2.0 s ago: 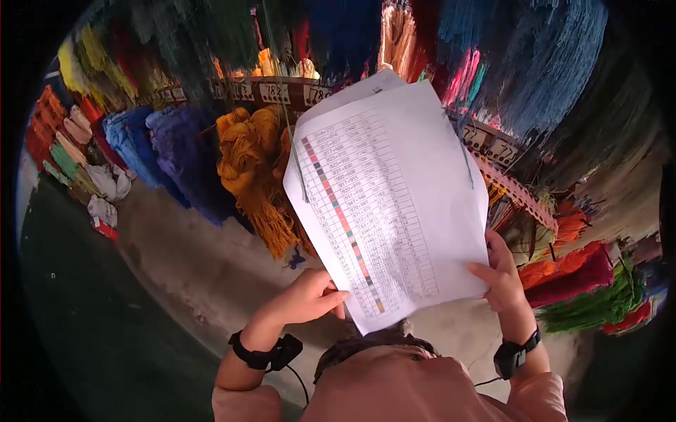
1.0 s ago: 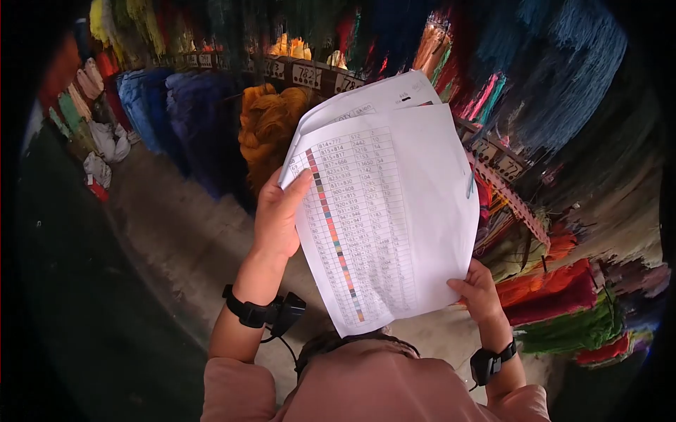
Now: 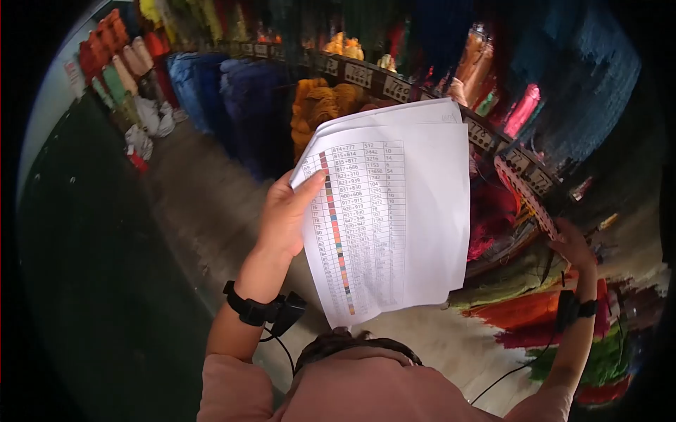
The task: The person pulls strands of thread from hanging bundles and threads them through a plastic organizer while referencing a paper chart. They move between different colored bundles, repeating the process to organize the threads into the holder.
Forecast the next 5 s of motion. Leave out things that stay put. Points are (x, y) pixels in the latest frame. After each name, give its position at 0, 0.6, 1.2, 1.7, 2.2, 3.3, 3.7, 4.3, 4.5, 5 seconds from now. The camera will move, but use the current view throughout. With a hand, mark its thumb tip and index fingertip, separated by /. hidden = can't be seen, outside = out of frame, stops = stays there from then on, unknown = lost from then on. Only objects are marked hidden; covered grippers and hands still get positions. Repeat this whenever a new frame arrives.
stack of paper color charts: (387, 213) (365, 213) (356, 216) (285, 164) (192, 87) (246, 3) stops
pink plastic thread organizer: (527, 196) (546, 171) (506, 140) (357, 75) (236, 47) (268, 10) hidden hidden hidden hidden
left hand: (320, 176)/(326, 169) (313, 185)/(315, 182) (295, 197)/(296, 198) (236, 161)/(236, 163) (172, 79)/(173, 81) outside (205, 40)/(207, 41) (210, 51)/(211, 51) (205, 49)/(206, 49) (194, 47)/(196, 47)
right hand: (552, 247)/(558, 221) (570, 216)/(583, 193) (530, 188)/(538, 151) (412, 87)/(403, 54) (265, 33)/(260, 16) (263, 11)/(269, 11) outside (212, 43)/(216, 43) (210, 40)/(212, 43) (210, 32)/(207, 35)

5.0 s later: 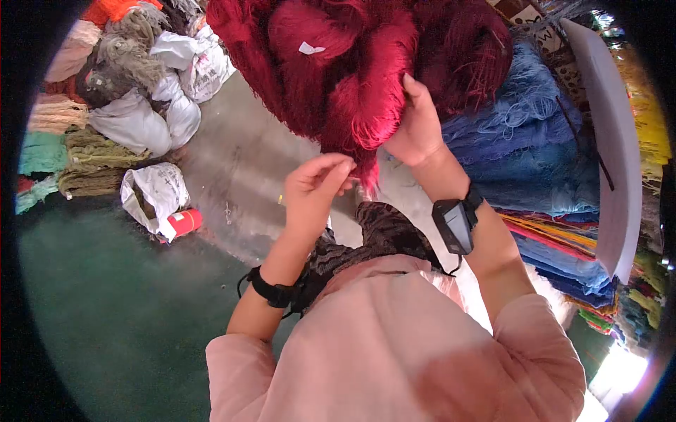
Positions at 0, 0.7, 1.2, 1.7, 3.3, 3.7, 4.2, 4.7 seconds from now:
crimson thread skein: (380, 95) (375, 99) (373, 99) (377, 98) (362, 96) (361, 95) (360, 102) (363, 95)
bunch of crimson thread strands: hidden hidden hidden hidden (317, 172) (271, 227) (283, 196) (313, 131)
left hand: (343, 167)/(347, 159) (338, 152)/(347, 144) (333, 146)/(335, 139) (347, 143)/(345, 138) (302, 193)/(312, 195) (218, 318)/(220, 317) (222, 241)/(224, 242) (325, 137)/(323, 131)
right hand: (407, 75)/(369, 68) (397, 80)/(370, 71) (397, 78)/(372, 70) (399, 80)/(374, 70) (377, 72)/(358, 67) (373, 76)/(359, 69) (381, 74)/(362, 67) (385, 74)/(362, 68)

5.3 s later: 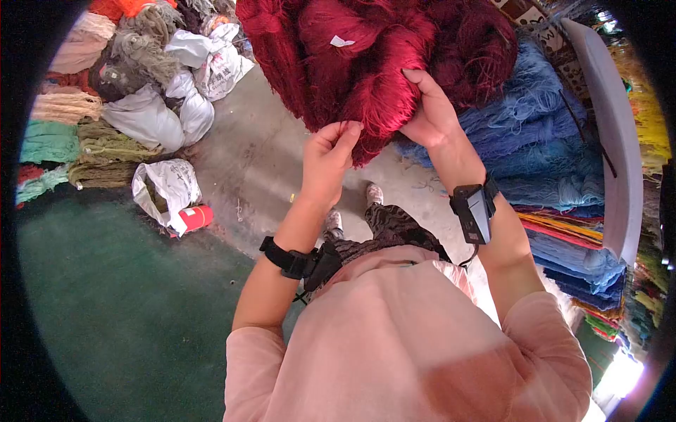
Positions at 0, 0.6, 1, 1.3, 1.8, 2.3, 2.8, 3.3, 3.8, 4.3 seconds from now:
crimson thread skein: (387, 90) (386, 91) (386, 89) (386, 89) (384, 87) (387, 93) (388, 90) (385, 91) (387, 89) (373, 81)
bunch of crimson thread strands: (344, 127) (346, 137) (350, 132) (346, 131) (345, 117) (328, 137) (337, 124) (337, 120) (327, 171) (234, 188)
left hand: (356, 132)/(360, 131) (364, 141)/(363, 134) (368, 132)/(368, 130) (358, 130)/(359, 131) (329, 127)/(338, 118) (335, 133)/(341, 138) (357, 119)/(358, 120) (349, 121)/(352, 123) (306, 192)/(311, 197) (174, 252)/(179, 258)
right hand: (407, 70)/(385, 63) (406, 69)/(388, 64) (409, 70)/(390, 65) (408, 70)/(385, 65) (406, 69)/(384, 63) (405, 72)/(389, 67) (407, 72)/(388, 67) (408, 72)/(387, 67) (400, 73)/(386, 69) (381, 72)/(378, 67)

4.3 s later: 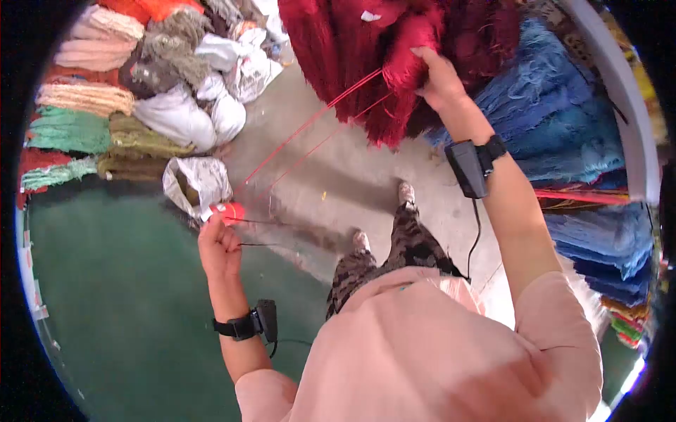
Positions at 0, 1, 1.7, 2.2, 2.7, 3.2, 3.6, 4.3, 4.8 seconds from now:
bunch of crimson thread strands: (280, 153) (340, 227) (364, 245) (348, 246) (477, 305) (566, 356) (584, 353) (592, 338) (598, 339)
left hand: (212, 213)/(216, 219) (269, 255)/(270, 258) (274, 273)/(273, 276) (232, 258)/(233, 260) (482, 297)/(480, 300) (581, 339)/(581, 341) (603, 342)/(605, 336) (561, 325)/(565, 321) (578, 319)/(577, 320)
right hand: (415, 47)/(411, 46) (347, 228)/(351, 228) (361, 273)/(360, 270) (432, 251)/(436, 247) (511, 310)/(520, 302) (572, 357)/(571, 353) (586, 353)/(583, 351) (626, 352)/(624, 347) (633, 344)/(630, 342)

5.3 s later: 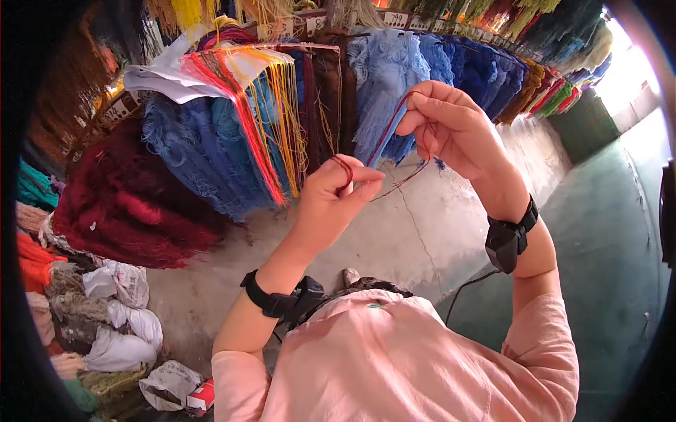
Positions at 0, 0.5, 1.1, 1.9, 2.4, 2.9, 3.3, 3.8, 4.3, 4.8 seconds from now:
bunch of crimson thread strands: (378, 148) (380, 142) (361, 150) (338, 174) (325, 187) (327, 185) (323, 208) (351, 203) (331, 192) (303, 223)
right hand: (423, 94)/(414, 102) (419, 92)/(406, 99) (398, 89)/(384, 100) unknown

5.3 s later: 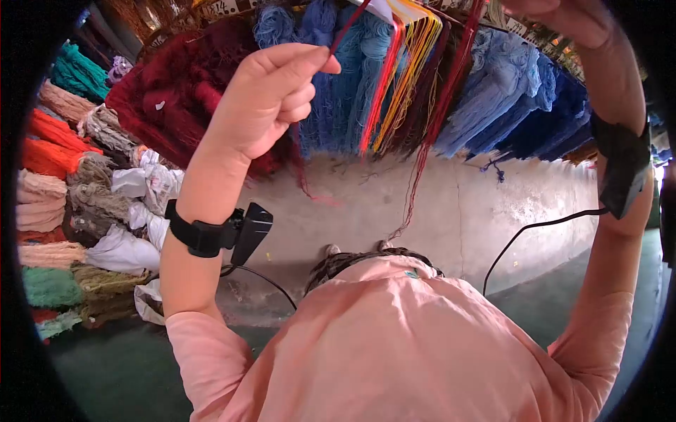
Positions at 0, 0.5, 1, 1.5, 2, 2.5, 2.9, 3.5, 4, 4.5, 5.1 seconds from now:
pink plastic thread organizer: outside outside outside outside outside (411, 2) outside (442, 1) stops
bunch of crimson thread strands: (354, 21) (478, 35) (519, 50) (520, 15) (440, 2) outside (448, 5) outside (467, 4) (470, 10) (472, 11)
left hand: (316, 54)/(333, 68) (407, 40)/(409, 8) (516, 45)/(515, 40) (469, 35)/(467, 33) (437, 15)/(432, 13) (436, 26)/(431, 15) (439, 7)/(433, 8) (443, 18)/(440, 18) (468, 22)/(465, 18) (467, 16)/(466, 15) (469, 14)/(470, 15)
right hand: outside (449, 17)/(450, 17) (520, 51)/(517, 53) (506, 1)/outside (448, 1)/(444, 1) outside (456, 4)/(456, 8) outside/(475, 1) (476, 3)/(474, 5) (477, 8)/(475, 9) (476, 10)/(471, 11)

